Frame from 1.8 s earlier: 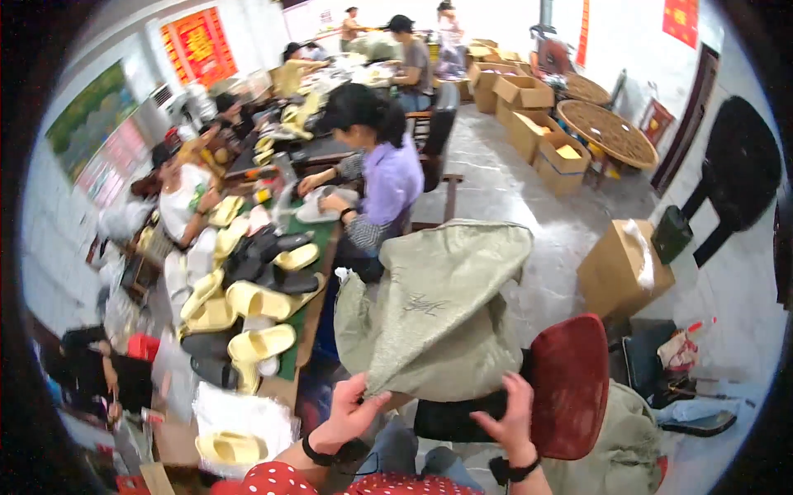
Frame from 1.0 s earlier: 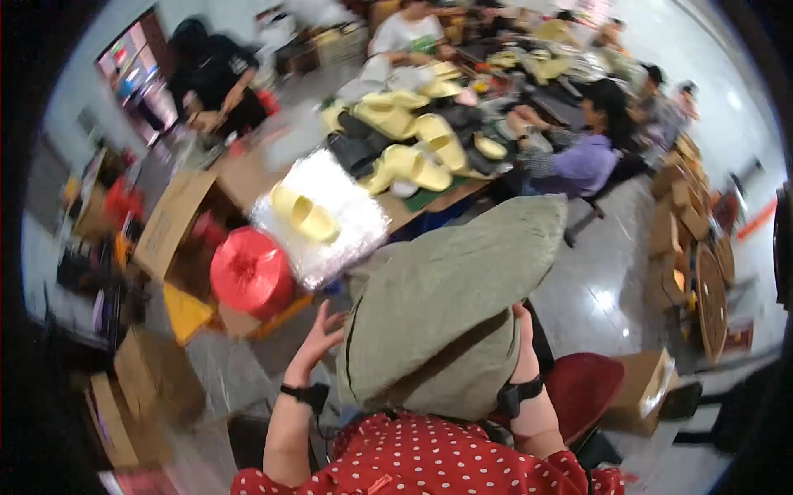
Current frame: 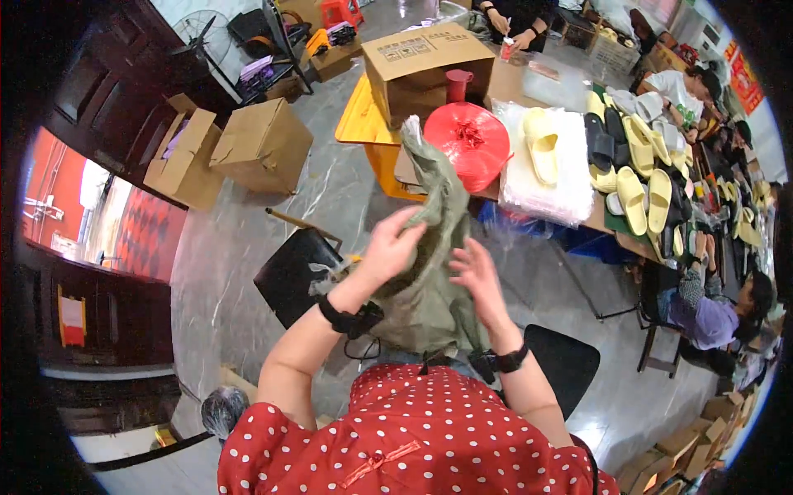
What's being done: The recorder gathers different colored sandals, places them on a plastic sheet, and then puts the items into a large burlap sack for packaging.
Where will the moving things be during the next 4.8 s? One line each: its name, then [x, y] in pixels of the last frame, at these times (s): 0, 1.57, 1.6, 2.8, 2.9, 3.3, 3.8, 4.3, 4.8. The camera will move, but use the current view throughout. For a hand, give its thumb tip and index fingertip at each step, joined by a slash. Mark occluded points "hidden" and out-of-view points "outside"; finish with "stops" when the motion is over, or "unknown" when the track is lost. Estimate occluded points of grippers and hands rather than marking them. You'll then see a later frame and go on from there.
green woven sack: [428, 266] [399, 232] [396, 221] [385, 178] [383, 180] [386, 186] [388, 178] [398, 194] [400, 213]
left hand: [421, 226]/[424, 211] [308, 127]/[310, 124] [307, 118]/[308, 114] [433, 193]/[422, 166] [436, 195]/[422, 169] [444, 197]/[429, 170] [425, 168]/[428, 151] [377, 229]/[387, 221] [340, 236]/[341, 238]
right hand: [456, 270]/[468, 242] [446, 258]/[453, 245] [436, 255]/[443, 243] [484, 204]/[493, 200] [475, 188]/[486, 178] [445, 174]/[453, 137] [445, 162]/[455, 127] [424, 181]/[425, 161] [388, 302]/[392, 283]

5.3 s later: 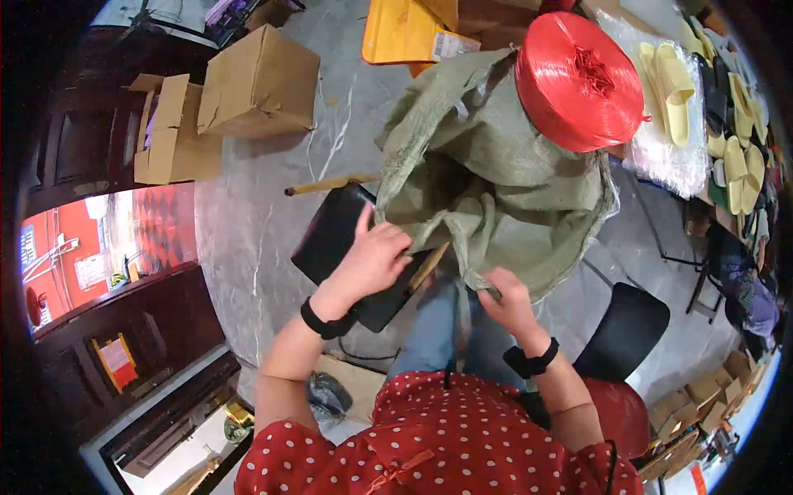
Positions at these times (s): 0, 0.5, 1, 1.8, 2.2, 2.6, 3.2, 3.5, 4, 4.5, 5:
green woven sack: [483, 179] [423, 170] [441, 167] [473, 173] [477, 175] [468, 162] [473, 177] [472, 172] [483, 174] [484, 167] [483, 175]
black stool with wooden legs: [341, 241] [341, 241] [353, 271] [422, 282] stops
left hand: [405, 260]/[403, 248] [296, 189]/[303, 175] [308, 203]/[318, 187] [332, 209]/[332, 201] [348, 212]/[347, 194] [349, 211]/[353, 202] [359, 212]/[354, 194] [359, 212]/[357, 199] [365, 215]/[355, 195] [380, 220]/[383, 207] [417, 247]/[425, 224]
right hand: [483, 291]/[484, 281] [387, 287]/[383, 271] [405, 290]/[397, 277] [508, 280]/[508, 271] [493, 295]/[502, 278] [506, 272]/[522, 253] [522, 273]/[532, 269] [524, 277]/[537, 272] [525, 281]/[543, 274] [509, 259]/[523, 246] [501, 269]/[525, 250]

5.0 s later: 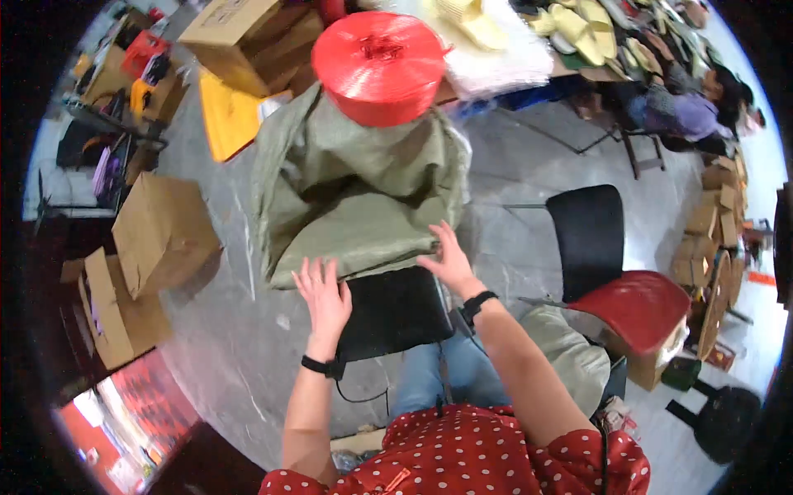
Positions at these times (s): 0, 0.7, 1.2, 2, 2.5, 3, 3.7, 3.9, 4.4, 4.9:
chair with red back and black seat: [603, 278] [618, 286] [622, 268] [589, 216] [575, 220] [582, 148] stops
left hand: [338, 283]/[330, 260] [506, 317]/[509, 295] [547, 291]/[552, 270] [535, 208]/[535, 185] [452, 191]/[444, 172] [398, 243]/[379, 233] [421, 256]/[418, 260] [432, 252]/[429, 247] [433, 244]/[425, 238] [437, 247]/[429, 246]
right hand: [423, 258]/[433, 228] [657, 334]/[665, 339] [652, 319]/[652, 310] [634, 271]/[638, 263] [629, 271]/[625, 275] [605, 164]/[610, 154] [430, 239]/[440, 229] [433, 236]/[436, 227] [433, 239]/[441, 225] [435, 237]/[442, 227]

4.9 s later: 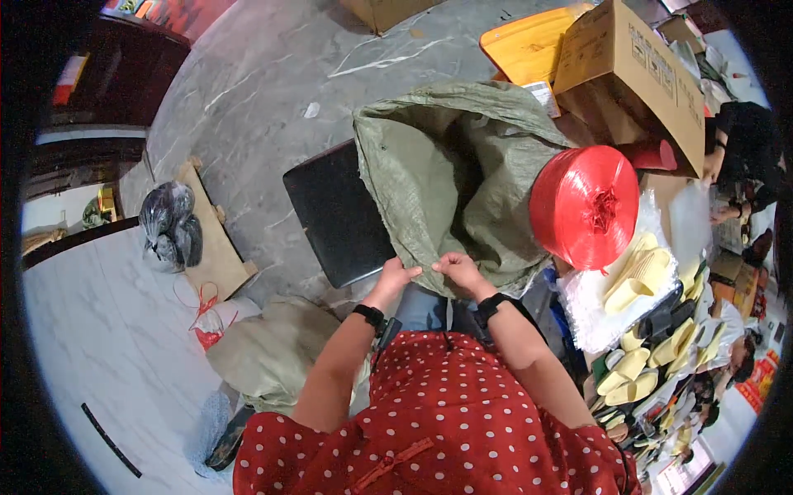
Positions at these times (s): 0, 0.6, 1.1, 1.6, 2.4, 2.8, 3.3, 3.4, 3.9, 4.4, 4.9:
green woven sack: [452, 179] [454, 178] [452, 179] [449, 182] [446, 181] [479, 194] stops
left hand: [421, 267]/[420, 257] [409, 265]/[413, 263] [435, 280]/[436, 273] [421, 262]/[421, 257] [419, 261]/[420, 259] [403, 264]/[396, 272] [409, 263]/[401, 239] [398, 260]/[393, 241] [354, 251]/[337, 239] [467, 303]/[458, 299] [479, 283]/[481, 270]
right hand: [430, 265]/[440, 269] [438, 267]/[448, 267] [441, 263]/[449, 267] [430, 270]/[438, 267] [432, 268]/[441, 267] [479, 282]/[485, 262] [554, 352]/[560, 340] [548, 358]/[552, 351] [520, 363]/[520, 361] [518, 348]/[516, 346] [509, 358]/[507, 357]

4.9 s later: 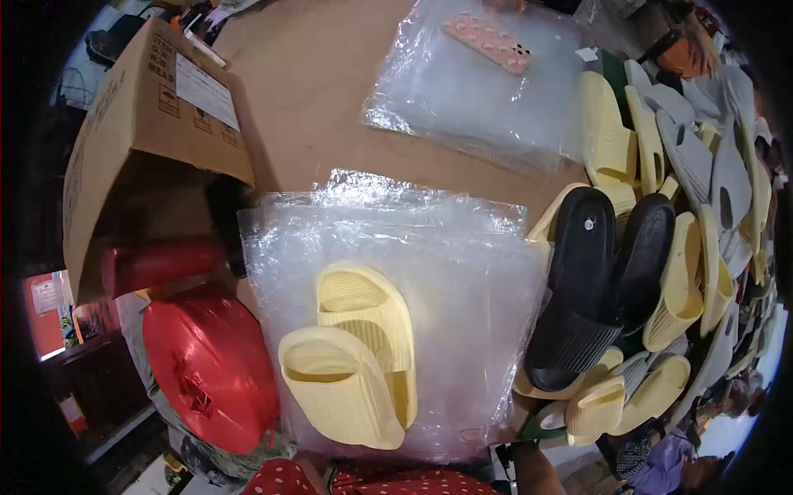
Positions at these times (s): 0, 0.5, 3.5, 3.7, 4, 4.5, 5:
yellow slide sandal: [338, 385] [338, 385] [338, 385] [338, 385] [338, 385] [306, 378] [310, 315]
yellow slide sandal: [372, 324] [372, 324] hidden hidden hidden [388, 311] [399, 258]
left hand: [357, 402]/[353, 386] [341, 351]/[337, 333] outside outside [370, 470]/[373, 460] [363, 400]/[350, 370] [365, 396]/[355, 371]
right hand: [485, 415]/[489, 410] [464, 406]/[468, 401] unknown

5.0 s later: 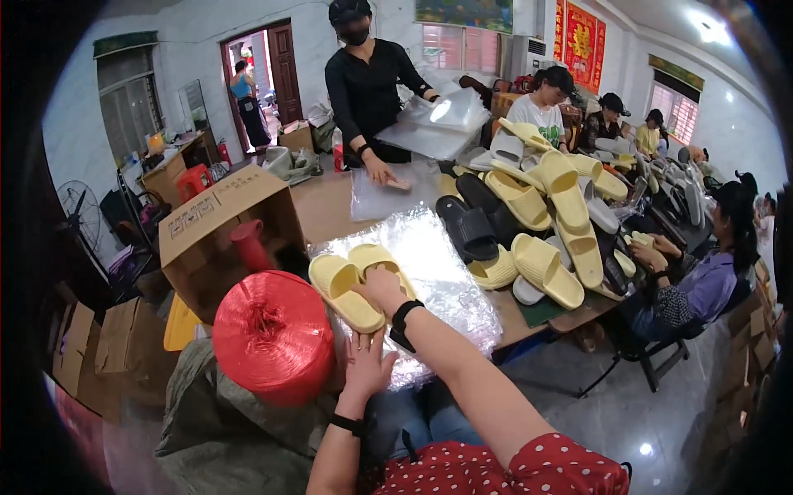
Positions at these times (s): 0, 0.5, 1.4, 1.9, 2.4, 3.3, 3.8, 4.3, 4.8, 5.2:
yellow slide sandal: [344, 292] [387, 299] [515, 318] [503, 353] [466, 389] [450, 383] [454, 396] [397, 303] [378, 302] [383, 300]
yellow slide sandal: [382, 270] [429, 275] [508, 338] [514, 319] [493, 350] [489, 347] [487, 347] [451, 296] [429, 298] [428, 300]
clear plastic bag: hidden hidden [399, 301] [399, 301] [399, 301] [399, 296] [398, 302] [427, 311] [410, 309] [408, 312]
left hand: [395, 355]/[380, 326] [392, 357]/[376, 330] [417, 352]/[411, 326] [412, 349]/[409, 333] [421, 381]/[413, 332] [412, 335]/[421, 326] [432, 349]/[443, 328] [446, 373]/[472, 355] [374, 368]/[371, 339] [372, 350]/[362, 365]
right hand: [354, 285]/[369, 279] [398, 290]/[414, 288] [521, 313]/[520, 320] [516, 348]/[514, 341] [488, 380]/[485, 369] [475, 378]/[482, 374] [462, 370]/[475, 371] [423, 333]/[413, 323] [400, 341]/[409, 318] [510, 324]/[508, 329]

